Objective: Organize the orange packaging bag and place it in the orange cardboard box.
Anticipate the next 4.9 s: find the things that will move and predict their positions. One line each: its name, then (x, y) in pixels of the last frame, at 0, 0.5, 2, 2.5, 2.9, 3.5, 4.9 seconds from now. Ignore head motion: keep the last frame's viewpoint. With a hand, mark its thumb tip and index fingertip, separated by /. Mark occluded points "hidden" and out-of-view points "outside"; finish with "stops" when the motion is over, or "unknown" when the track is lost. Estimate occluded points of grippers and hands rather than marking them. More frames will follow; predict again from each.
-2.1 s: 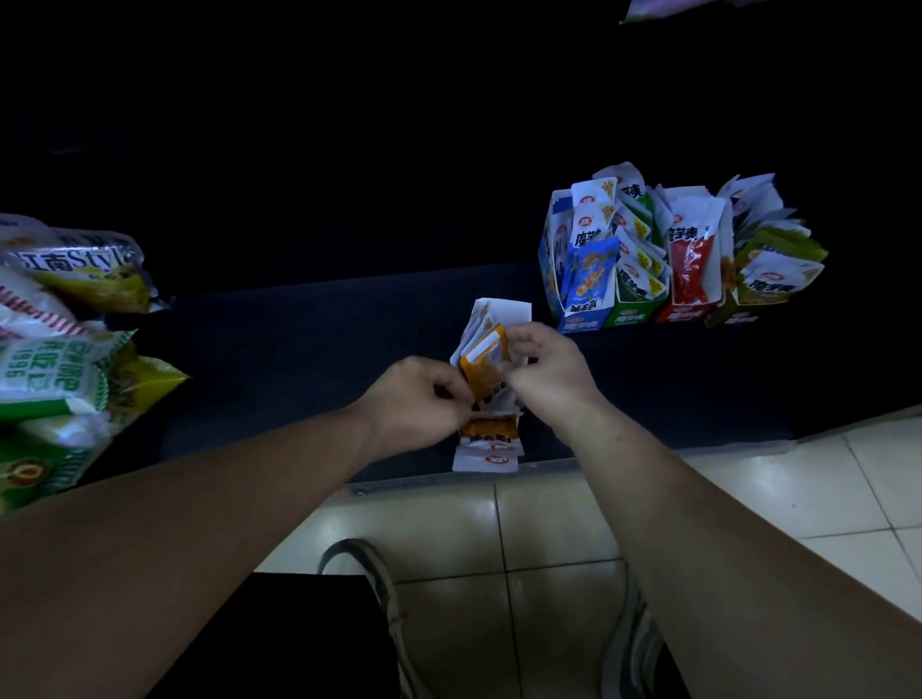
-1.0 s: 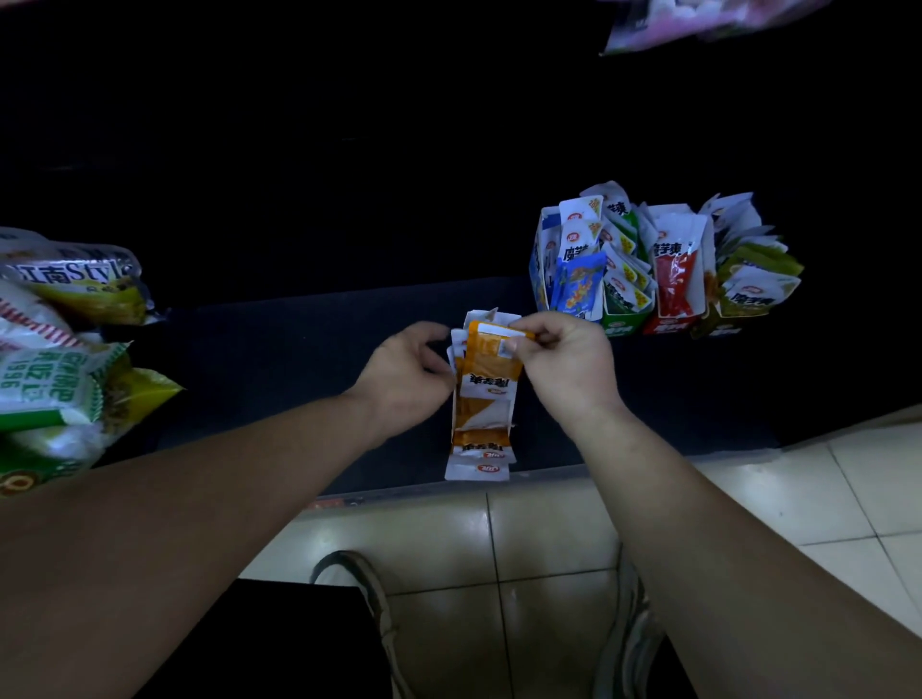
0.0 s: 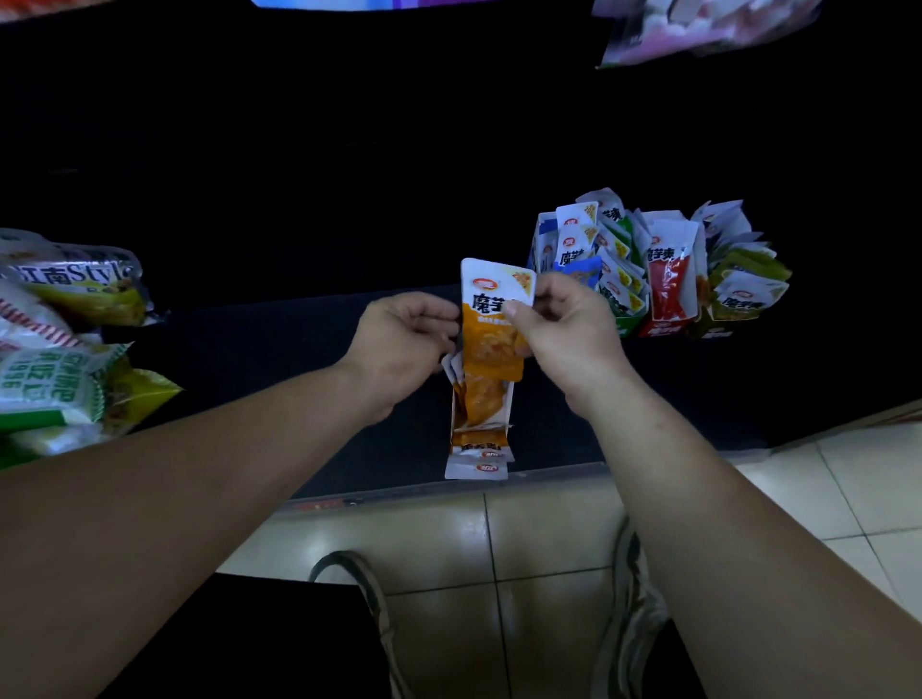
orange snack packet: (496, 320) (480, 385) (479, 392) hidden hidden hidden hidden
orange snack packet: hidden hidden (479, 355) (482, 374) (485, 387) hidden hidden
orange snack packet: hidden hidden hidden hidden (476, 350) (476, 367) (504, 365)
left hand: (436, 342)/(450, 319) (434, 361)/(450, 351) (459, 406)/(452, 379) (455, 411)/(464, 411) (461, 400)/(460, 397) (461, 396)/(465, 400) (462, 378)/(474, 367)
right hand: (515, 306)/(516, 297) (498, 380)/(490, 375) (496, 392)/(487, 391) (487, 352)/(481, 329) (502, 376)/(505, 374) (479, 351)/(473, 332) (519, 357)/(509, 350)

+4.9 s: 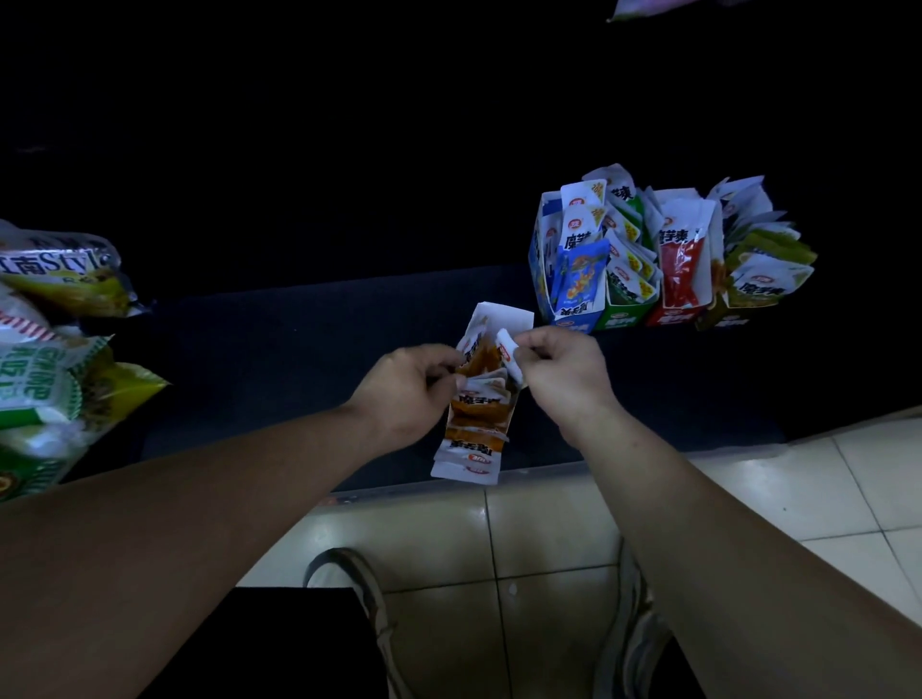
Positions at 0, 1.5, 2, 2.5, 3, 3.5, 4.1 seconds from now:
orange snack packet: hidden hidden hidden (482, 341) (496, 330) (494, 317) (489, 358)
left hand: (459, 373)/(472, 362) (460, 385)/(457, 392) (466, 371)/(453, 360) (456, 370)/(464, 382) (468, 368)/(472, 376) (469, 361)/(456, 336) (472, 361)/(454, 381)
right hand: (520, 350)/(509, 343) (494, 348)/(489, 345) (510, 364)/(482, 365) (487, 331)/(473, 327) (504, 301)/(509, 304) (501, 284)/(498, 286) (474, 338)/(484, 342)

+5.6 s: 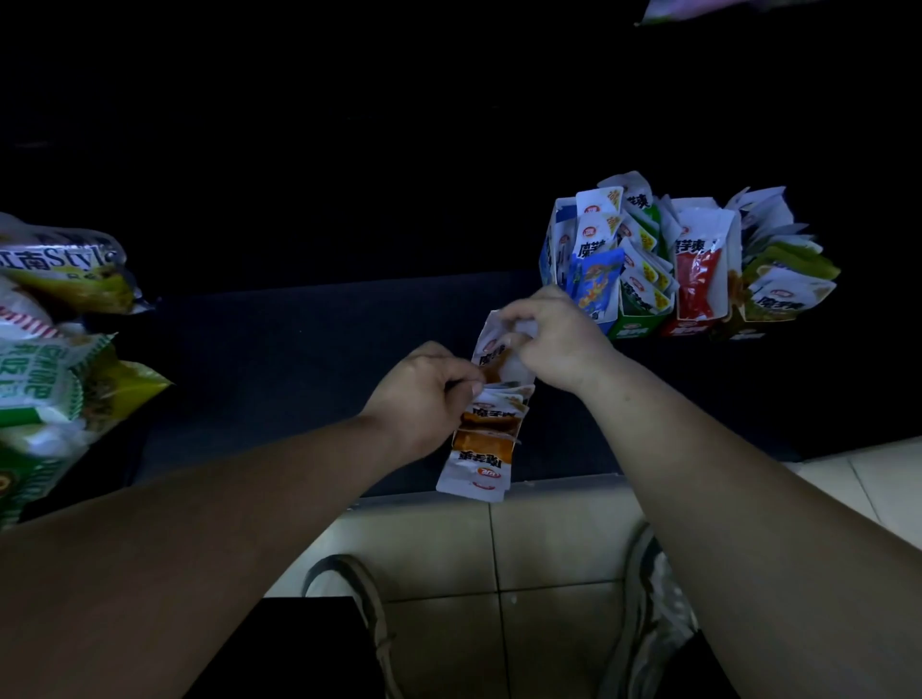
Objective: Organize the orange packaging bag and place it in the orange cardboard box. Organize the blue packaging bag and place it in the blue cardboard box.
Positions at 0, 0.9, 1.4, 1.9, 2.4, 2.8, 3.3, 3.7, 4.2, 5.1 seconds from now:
orange cardboard box: (498, 389) (498, 389) (502, 398) (503, 394) (485, 380) (465, 363) (469, 328) (482, 288) (485, 278) (482, 287)
blue cardboard box: (579, 272) (579, 272) (579, 272) (579, 272) (579, 272) (579, 272) (579, 272) (579, 272) (578, 268) (550, 365)
orange snack packet: (496, 355) (502, 390) hidden hidden hidden hidden hidden hidden hidden hidden
blue snack packet: (596, 284) (596, 284) (596, 284) (596, 284) (596, 284) (596, 284) (596, 284) (596, 284) (596, 284) (553, 390)
left hand: (473, 380)/(483, 385) (483, 377)/(496, 347) (452, 522)/(476, 405) (489, 376)/(482, 331) (469, 386)/(477, 339) (448, 367)/(422, 301) (456, 363)/(445, 299) (463, 333)/(452, 278) (467, 332)/(458, 278) (497, 423)/(496, 377)
right hand: (509, 333)/(495, 318) (515, 378)/(496, 368) (526, 428)/(519, 386) (531, 383)/(546, 336) (497, 366)/(511, 318) (485, 351)/(506, 284) (480, 355)/(504, 321) (491, 314)/(503, 292) (525, 312)/(532, 302) (518, 479)/(509, 421)

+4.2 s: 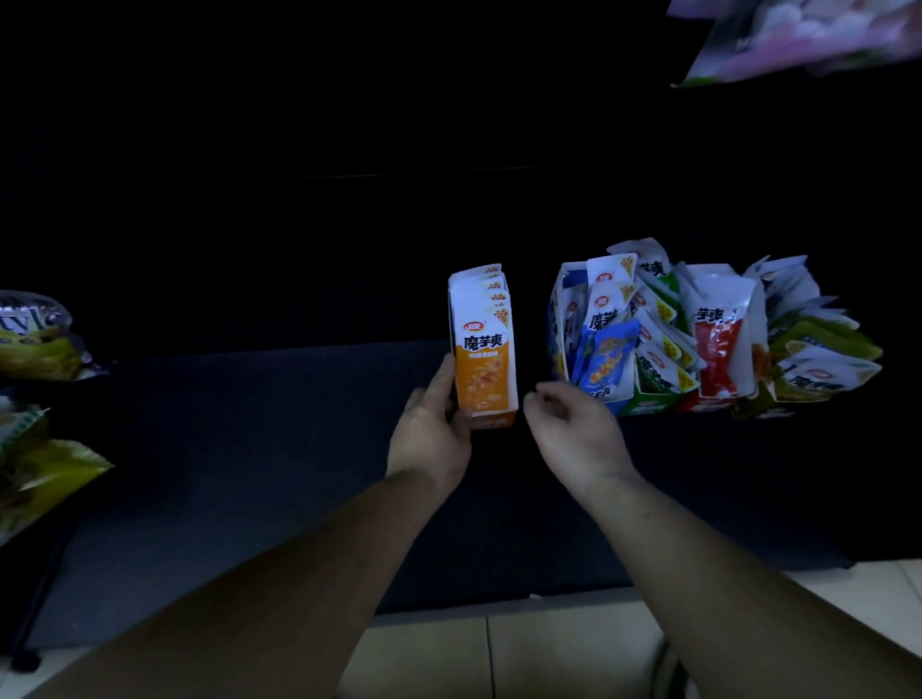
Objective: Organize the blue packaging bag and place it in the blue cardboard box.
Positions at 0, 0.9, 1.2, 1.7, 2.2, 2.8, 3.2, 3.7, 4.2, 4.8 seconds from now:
blue cardboard box: (591, 344) (557, 455) (549, 520) (546, 519) (544, 511) stops
blue snack packet: (606, 362) (561, 486) (555, 565) (565, 549) (543, 546) (617, 523) (552, 567) (551, 551) (555, 584) hidden
blue snack packet: hidden hidden hidden hidden hidden hidden hidden (557, 518) (558, 539) (549, 553)
left hand: (462, 412)/(453, 349) (500, 537)/(497, 474) (494, 553)/(507, 514) (566, 577)/(562, 564) (516, 510)/(519, 511) (501, 564)/(499, 549) (493, 552)/(501, 525) (539, 581)/(539, 548) (541, 582)/(539, 545) (515, 567)/(521, 563)
right hand: (531, 393)/(537, 379) (527, 613)/(513, 526) outside/(502, 630) outside/(575, 651) (615, 581)/(621, 593) (659, 531)/(665, 509) (600, 574)/(559, 553) (596, 553)/(579, 509) (597, 562)/(583, 540) (576, 547)/(559, 540)

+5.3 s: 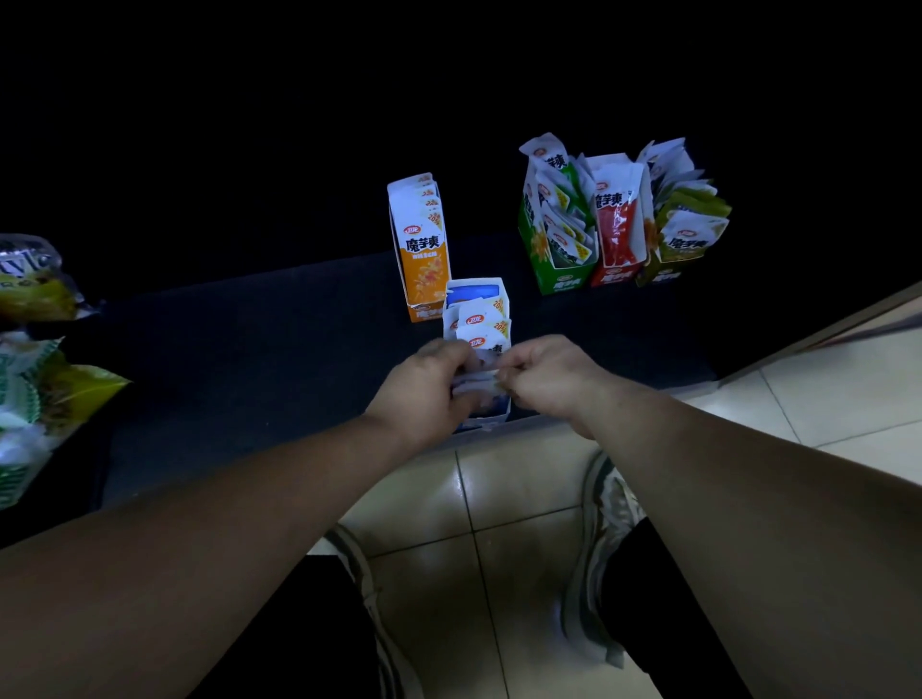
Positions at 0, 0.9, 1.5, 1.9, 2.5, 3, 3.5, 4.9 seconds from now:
blue snack packet: (484, 342) (482, 359) (472, 366) (475, 369) hidden hidden hidden hidden
left hand: (477, 395)/(468, 386) (467, 391)/(466, 394) (465, 395)/(469, 394) (457, 397)/(464, 399) (461, 400)/(469, 395) (457, 399)/(465, 402) (459, 389)/(447, 356) (460, 397)/(474, 392)
right hand: (500, 376)/(484, 377) (510, 337)/(498, 344) (507, 359)/(484, 349) (493, 352)/(493, 353) (511, 351)/(503, 348) (487, 372)/(492, 359) (487, 354)/(481, 358) (497, 329)/(487, 311)

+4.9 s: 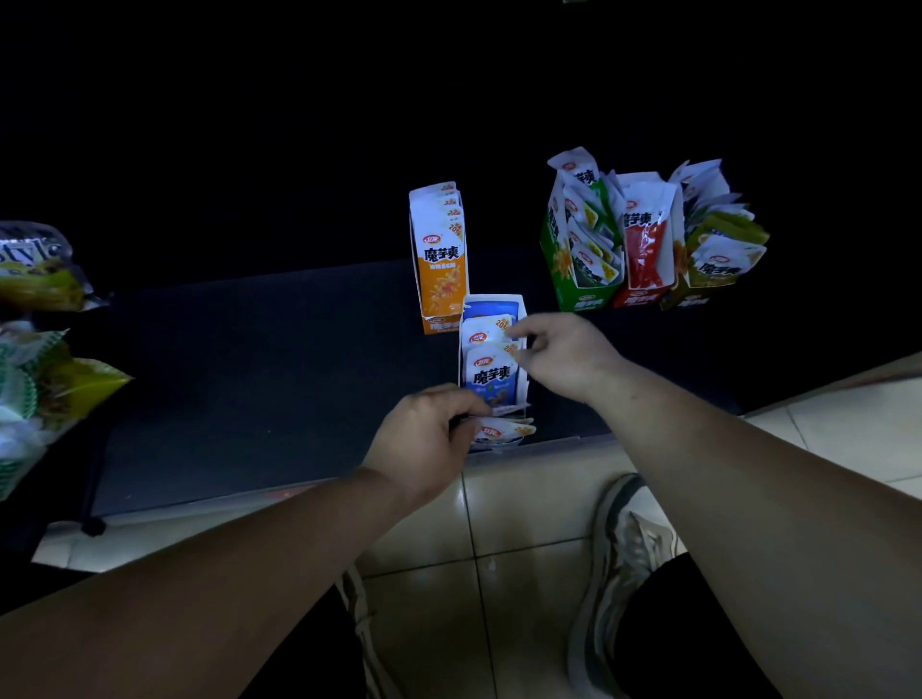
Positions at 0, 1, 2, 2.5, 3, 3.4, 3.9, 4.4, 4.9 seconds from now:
blue snack packet: (493, 375) (500, 399) hidden hidden hidden hidden hidden hidden hidden
blue snack packet: hidden hidden hidden hidden hidden (491, 357) (498, 344) (496, 384) hidden
left hand: (473, 420)/(488, 416) (479, 415)/(486, 397) (475, 414)/(471, 379) (474, 409)/(489, 391) (475, 411)/(486, 391) (473, 415)/(487, 394) (476, 413)/(484, 390) (477, 414)/(490, 371) (474, 414)/(489, 393)
right hand: (516, 349)/(506, 329) (506, 381)/(498, 385) (505, 388)/(500, 384) (505, 346)/(508, 318) (511, 351)/(520, 349) (505, 347)/(509, 321) (517, 329)/(530, 322) (509, 374)/(496, 378) (495, 350)/(500, 335)

